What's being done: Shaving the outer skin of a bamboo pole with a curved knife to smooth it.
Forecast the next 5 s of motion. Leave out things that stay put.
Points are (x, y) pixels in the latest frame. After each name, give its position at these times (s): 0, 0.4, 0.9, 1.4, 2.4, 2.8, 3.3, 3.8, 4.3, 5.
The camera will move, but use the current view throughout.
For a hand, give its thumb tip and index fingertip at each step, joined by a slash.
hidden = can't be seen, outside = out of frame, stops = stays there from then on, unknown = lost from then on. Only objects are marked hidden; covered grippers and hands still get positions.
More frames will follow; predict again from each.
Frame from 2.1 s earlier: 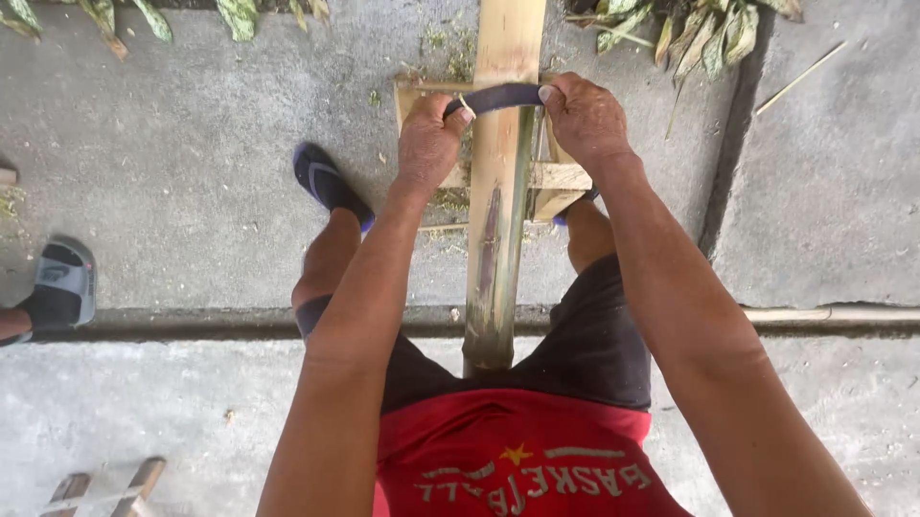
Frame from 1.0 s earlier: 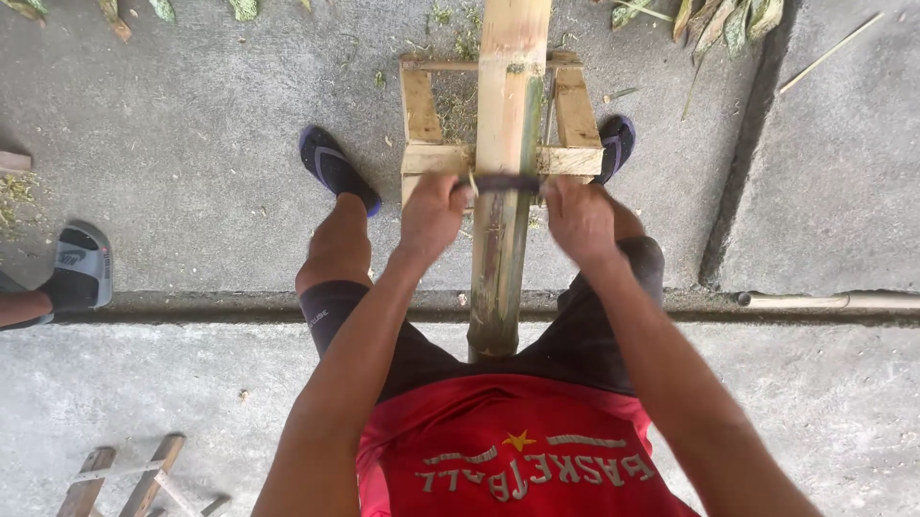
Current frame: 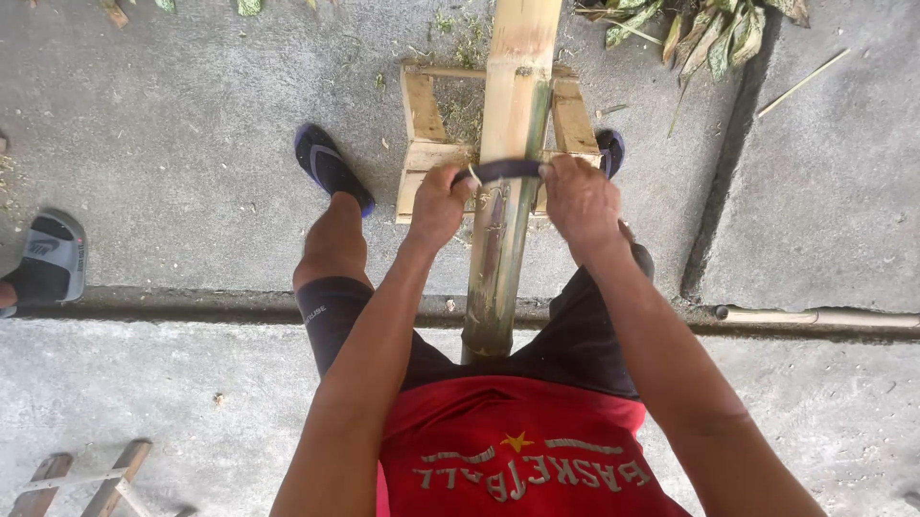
curved knife with dark handle: (494, 169) (494, 128) (491, 98) (414, 196) (484, 156) (491, 142) (493, 167) (495, 206) (487, 266) (489, 159)
left hand: (474, 177)/(477, 178) (474, 129)/(472, 121) (469, 134)/(464, 137) (406, 233)/(410, 243) (457, 171)/(449, 180) (474, 160)/(463, 156) (475, 176)/(461, 178) (479, 216)/(462, 214) (471, 278)/(455, 282) (473, 173)/(459, 172)
right hand: (546, 168)/(559, 183) (552, 107)/(569, 117) (560, 96)/(569, 99) (505, 151)/(581, 102) (545, 150)/(559, 118) (538, 144)/(548, 136) (535, 166)/(547, 164) (536, 210)/(546, 206) (527, 271)/(537, 273) (524, 160)/(537, 156)

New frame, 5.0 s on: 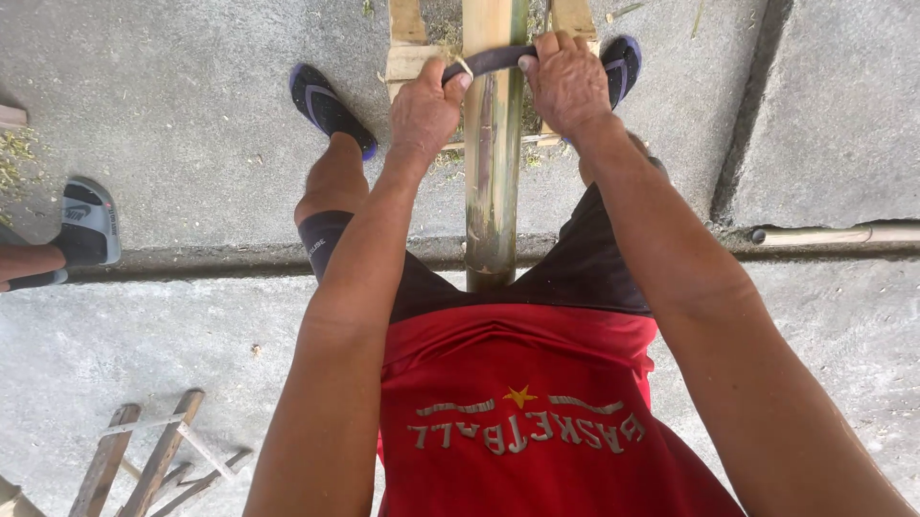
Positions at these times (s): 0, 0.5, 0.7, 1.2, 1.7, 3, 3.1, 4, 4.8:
curved knife with dark handle: (483, 62) (487, 117) (488, 144) (492, 126) (501, 106) (487, 25) (501, 140) (489, 84) (499, 169)
left hand: (465, 79)/(451, 82) (467, 132)/(453, 139) (469, 160)/(452, 164) (469, 142)/(455, 138) (478, 121)/(461, 117) (462, 64)/(448, 67) (466, 117)/(453, 99) (468, 97)/(453, 106) (479, 181)/(461, 184)
right hand: (524, 59)/(541, 54) (522, 114)/(538, 112) (524, 149)/(542, 150) (524, 131)/(539, 120) (540, 114)/(555, 93) (563, 105)/(560, 94) (547, 109)/(553, 96) (527, 79)/(541, 76) (536, 167)/(550, 171)

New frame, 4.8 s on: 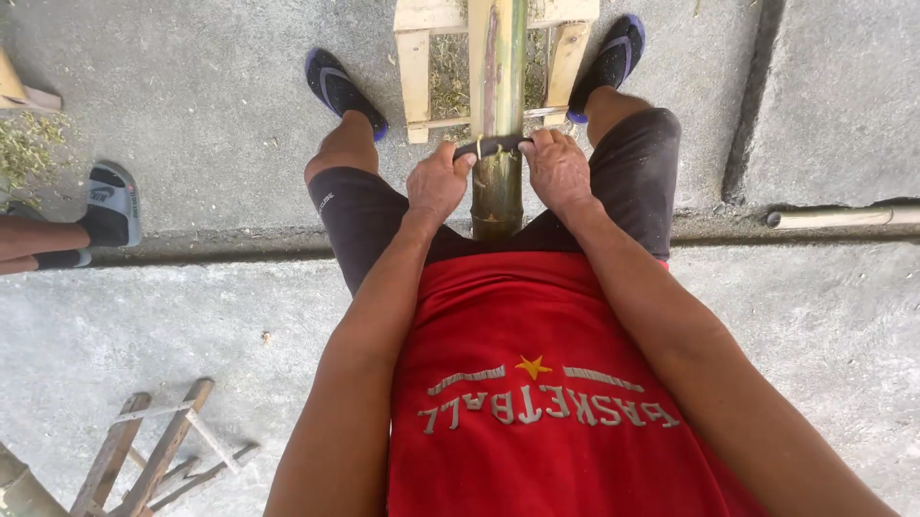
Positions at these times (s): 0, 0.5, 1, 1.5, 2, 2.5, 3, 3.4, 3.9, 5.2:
curved knife with dark handle: (490, 145) (485, 152) (491, 164) (487, 185) (487, 122) (486, 157) (484, 142) (484, 151) (482, 73) (483, 86)
left hand: (471, 155)/(454, 160) (466, 158)/(450, 159) (472, 166)/(457, 165) (472, 195)/(459, 189) (469, 137)/(453, 145) (467, 149)/(454, 151) (467, 147)/(453, 152) (461, 152)/(448, 163) (465, 83)/(451, 101) (462, 87)/(445, 98)
right hand: (524, 142)/(538, 148) (520, 148)/(535, 151) (525, 162)/(538, 161) (522, 183)/(534, 177) (517, 131)/(532, 121) (517, 144)/(534, 141) (514, 144)/(529, 140) (515, 148)/(531, 148) (517, 76)/(533, 72) (514, 69)/(533, 73)

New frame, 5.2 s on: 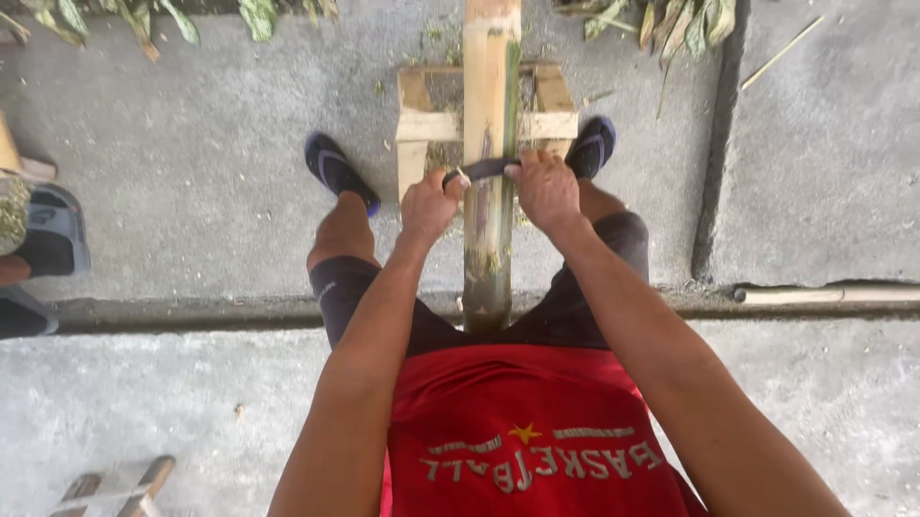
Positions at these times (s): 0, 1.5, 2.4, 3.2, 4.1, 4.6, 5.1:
curved knife with dark handle: (482, 168) (494, 124) (488, 163) (488, 161) (481, 147) (483, 108) (393, 221)
left hand: (462, 168)/(445, 176) (476, 139)/(459, 143) (469, 186)/(456, 199) (469, 170)/(453, 178) (461, 157)/(451, 160) (457, 122)/(448, 130) (391, 249)/(401, 260)
right hand: (510, 156)/(527, 157) (525, 129)/(545, 124) (516, 171)/(534, 172) (523, 166)/(538, 163) (518, 148)/(534, 142) (519, 96)/(527, 87) (473, 251)/(478, 205)

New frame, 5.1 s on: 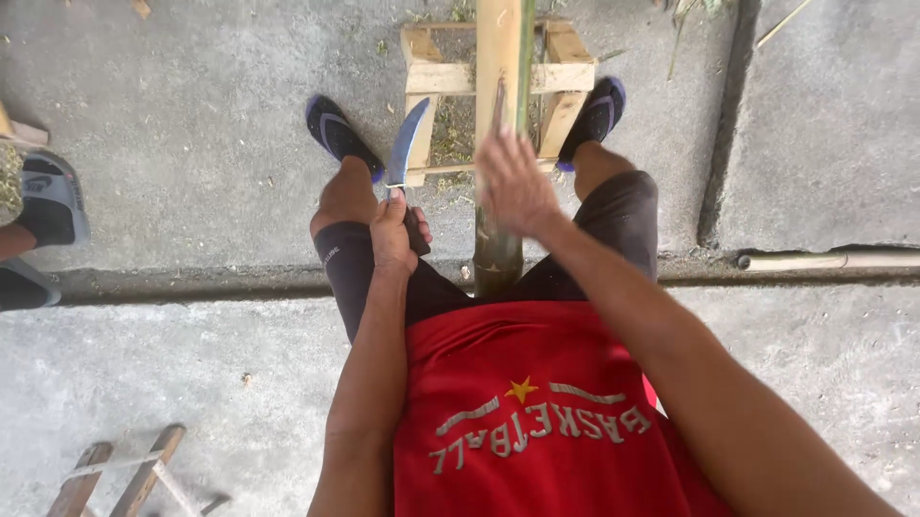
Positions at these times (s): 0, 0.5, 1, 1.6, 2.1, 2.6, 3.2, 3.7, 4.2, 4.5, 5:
curved knife with dark handle: (398, 161) (411, 167) (428, 206) (479, 176) (481, 103) (484, 116) (485, 147) (484, 197) (485, 199) (486, 204) (486, 187)
left hand: (396, 188)/(406, 201) (419, 207)/(416, 210) (437, 238)/(433, 235) (464, 189)/(451, 193) (466, 107)/(453, 118) (468, 114)/(454, 120) (464, 166)/(447, 170) (455, 206)/(466, 194) (442, 187)/(445, 186) (462, 184)/(452, 190) (464, 173)/(461, 176)
right hand: (476, 187)/(481, 144) (486, 239)/(492, 221) (568, 170)/(569, 161) (512, 180)/(518, 172) (524, 90)/(530, 94) (525, 100)/(531, 98) (523, 156)/(530, 148) (545, 169)/(535, 182) (537, 178)/(530, 186) (533, 184)/(525, 193) (534, 181)/(527, 193)

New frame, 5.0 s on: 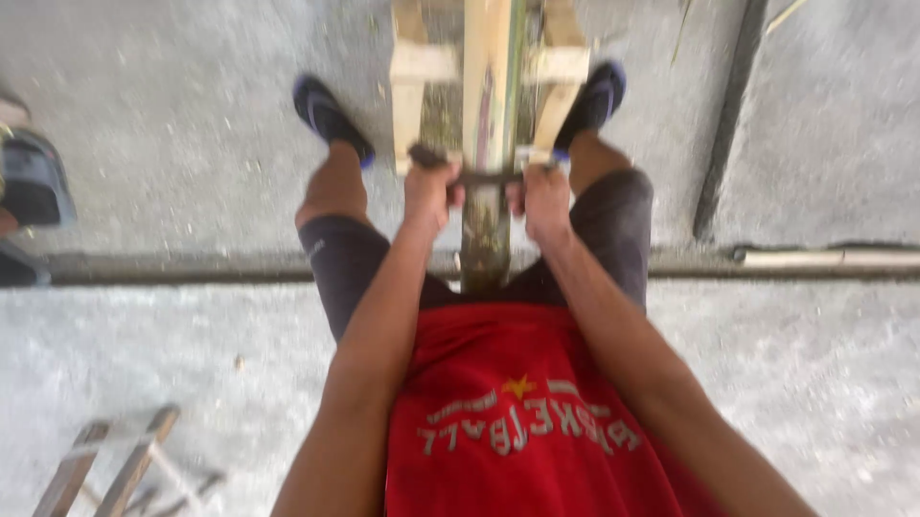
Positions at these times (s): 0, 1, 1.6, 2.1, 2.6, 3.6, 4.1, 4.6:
curved knife with dark handle: (480, 178) (478, 142) (484, 117) (488, 96) (486, 77) (483, 55) (483, 60) (490, 73)
left hand: (457, 163)/(454, 166) (460, 135)/(452, 135) (460, 98)/(457, 102) (453, 72)/(429, 58) (451, 60)/(428, 41) (447, 37)/(431, 27) (450, 23)/(425, 12) (431, 21)/(405, 19)
right hand: (531, 172)/(523, 185) (530, 139)/(520, 152) (538, 108)/(526, 122) (536, 95)/(545, 85) (531, 84)/(541, 66) (541, 53)/(542, 41) (549, 45)/(543, 43) (558, 35)/(558, 26)

